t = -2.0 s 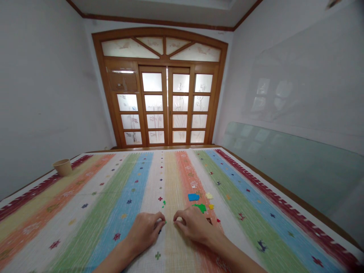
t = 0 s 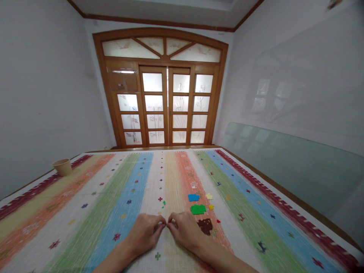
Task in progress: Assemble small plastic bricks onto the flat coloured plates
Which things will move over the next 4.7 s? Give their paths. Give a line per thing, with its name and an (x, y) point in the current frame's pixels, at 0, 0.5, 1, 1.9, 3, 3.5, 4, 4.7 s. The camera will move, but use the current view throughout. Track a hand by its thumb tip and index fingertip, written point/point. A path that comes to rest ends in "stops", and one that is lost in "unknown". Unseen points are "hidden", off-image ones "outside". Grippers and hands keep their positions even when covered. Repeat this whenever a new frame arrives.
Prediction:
small green brick: hidden hidden hidden (168, 220) (182, 198) (182, 198) hidden hidden
right hand: (169, 224)/(168, 226) (169, 225)/(167, 225) (168, 224)/(167, 225) (171, 219)/(168, 219) (185, 199)/(189, 206) (184, 198)/(188, 204) (192, 193)/(190, 194) (194, 199)/(195, 200)

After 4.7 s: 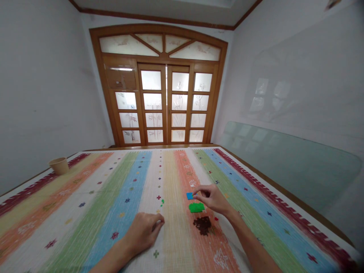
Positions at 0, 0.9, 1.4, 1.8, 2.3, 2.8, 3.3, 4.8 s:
left hand: (161, 223)/(164, 225) (160, 224)/(163, 226) (161, 223)/(163, 225) (160, 224)/(163, 226) (160, 224)/(163, 225) (161, 224)/(163, 225) (161, 224)/(163, 225) (158, 214)/(159, 205)
right hand: (192, 197)/(193, 198) (207, 212)/(205, 211) (210, 213)/(207, 213) (208, 212)/(206, 212) (210, 210)/(206, 210) (211, 210)/(206, 211) (209, 210)/(205, 210) (192, 205)/(190, 205)

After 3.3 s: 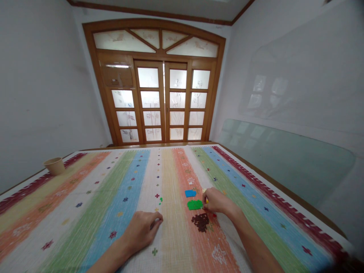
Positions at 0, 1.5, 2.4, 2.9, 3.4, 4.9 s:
small green brick: (160, 203) (160, 204) (165, 214) (166, 216) (165, 216) hidden
left hand: (159, 221)/(162, 223) (156, 212)/(158, 203) (160, 218)/(165, 216) (160, 219)/(166, 217) (159, 218)/(166, 216) (156, 215)/(160, 214)
right hand: (207, 207)/(203, 207) (191, 203)/(189, 203) (176, 216)/(173, 216) (172, 221)/(167, 217) (171, 222)/(167, 220) (169, 220)/(163, 220)

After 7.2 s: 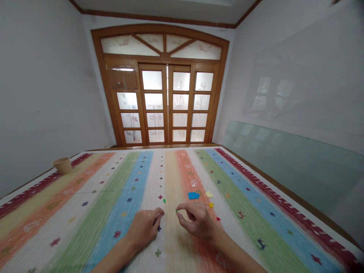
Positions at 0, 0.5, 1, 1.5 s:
small green brick: (176, 211) (180, 208) (189, 198) (191, 198)
right hand: (179, 214)/(176, 212) (182, 210)/(181, 211) (190, 199)/(189, 202) (192, 198)/(191, 199)

